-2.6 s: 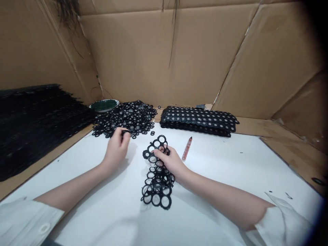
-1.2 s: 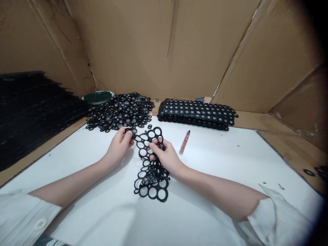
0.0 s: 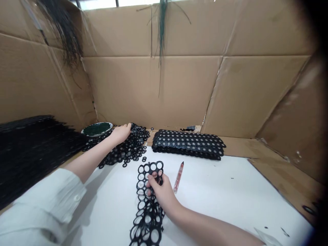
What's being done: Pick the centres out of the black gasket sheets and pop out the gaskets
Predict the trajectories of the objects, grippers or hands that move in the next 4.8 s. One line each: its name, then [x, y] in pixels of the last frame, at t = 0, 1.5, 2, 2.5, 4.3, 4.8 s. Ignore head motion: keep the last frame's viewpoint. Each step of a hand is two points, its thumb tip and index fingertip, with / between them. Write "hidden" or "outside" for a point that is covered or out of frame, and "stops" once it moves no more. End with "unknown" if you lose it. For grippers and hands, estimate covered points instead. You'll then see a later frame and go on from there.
black rubber lattice with large holes: [149, 208] [94, 220] [41, 231] outside hidden hidden
left hand: [132, 132]/[131, 129] [49, 207]/[49, 202] unknown
right hand: [148, 174]/[152, 178] [129, 241]/[128, 222] [120, 201]/[127, 197] [59, 112]/[52, 109] [161, 111]/[165, 109] unknown

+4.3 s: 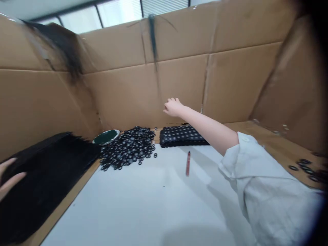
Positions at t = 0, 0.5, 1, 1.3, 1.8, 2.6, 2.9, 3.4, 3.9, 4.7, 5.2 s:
black gasket sheet: [183, 131] [183, 131] [183, 131] [183, 131] [183, 131] [195, 129] [194, 131] [185, 139] [148, 165] [194, 175] [193, 173]

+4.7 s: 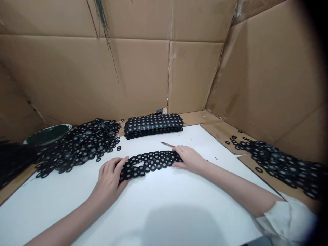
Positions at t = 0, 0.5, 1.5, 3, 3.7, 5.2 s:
left hand: [126, 176]/[128, 158] [124, 176]/[131, 163] [128, 174]/[128, 164] [113, 162]/[113, 157] [116, 167]/[120, 160] [116, 163]/[116, 158]
right hand: [171, 165]/[172, 153] [176, 155]/[173, 151] [180, 157]/[179, 146] [181, 159]/[179, 150] [181, 159]/[178, 149] [188, 157]/[182, 153]

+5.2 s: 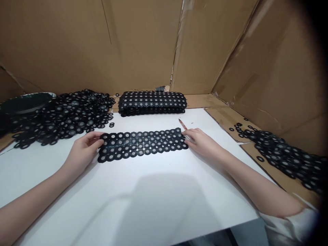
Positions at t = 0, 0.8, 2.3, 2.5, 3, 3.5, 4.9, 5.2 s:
red pen-shaped pick: [184, 126] [184, 126] [185, 128] [187, 129] [193, 131] [192, 126] [152, 131] [151, 132]
left hand: [105, 141]/[106, 136] [84, 131]/[90, 121] [105, 143]/[97, 122] [107, 145]/[101, 123] [111, 148]/[113, 132] [136, 157]/[137, 151] [137, 149]/[134, 153] [137, 145]/[135, 150]
right hand: [187, 140]/[181, 136] [184, 134]/[182, 129] [184, 137]/[182, 133] [190, 134]/[187, 136] [196, 135]/[189, 130] [183, 128]/[182, 126] [149, 133]/[151, 138] [147, 135]/[150, 142]

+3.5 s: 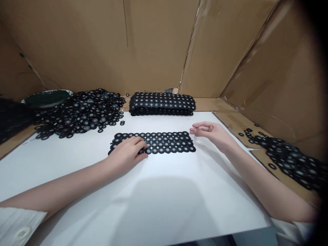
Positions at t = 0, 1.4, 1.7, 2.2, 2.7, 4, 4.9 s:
red pen-shaped pick: [202, 128] [163, 130] [162, 131] [173, 129] [172, 133] [168, 133] [167, 134]
left hand: [146, 154]/[147, 148] [148, 147]/[144, 151] [148, 143]/[146, 148] [148, 147]/[145, 149] [151, 147]/[149, 151] [151, 146]/[147, 152] [147, 153]/[151, 152]
right hand: [193, 129]/[192, 127] [160, 132]/[161, 137] [157, 134]/[161, 140] [167, 132]/[167, 136] [167, 135]/[167, 139] [163, 137]/[165, 142] [162, 136]/[163, 143]

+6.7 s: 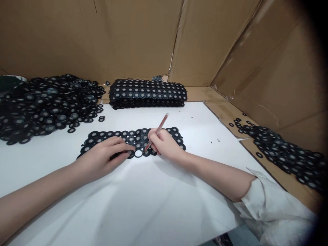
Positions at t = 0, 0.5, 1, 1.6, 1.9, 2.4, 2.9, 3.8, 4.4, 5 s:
red pen-shaped pick: [157, 132] [158, 132] [157, 132] [164, 168] [157, 176] [151, 185] [158, 180] [216, 131] [246, 106] [183, 134]
pair of black ring gaskets: hidden hidden [115, 134] [137, 173] [138, 166] [127, 173] hidden hidden hidden hidden
left hand: [128, 154]/[137, 150] [128, 154]/[136, 154] [112, 133]/[116, 136] [126, 180]/[132, 177] [127, 169]/[134, 171] unknown
right hand: [152, 134]/[153, 143] [152, 134]/[153, 143] [151, 134]/[153, 143] [142, 174]/[147, 160] [136, 178]/[139, 174] [130, 181]/[136, 172] [139, 171]/[142, 171] [287, 130]/[291, 129] [232, 103]/[229, 106] [175, 137]/[177, 135]

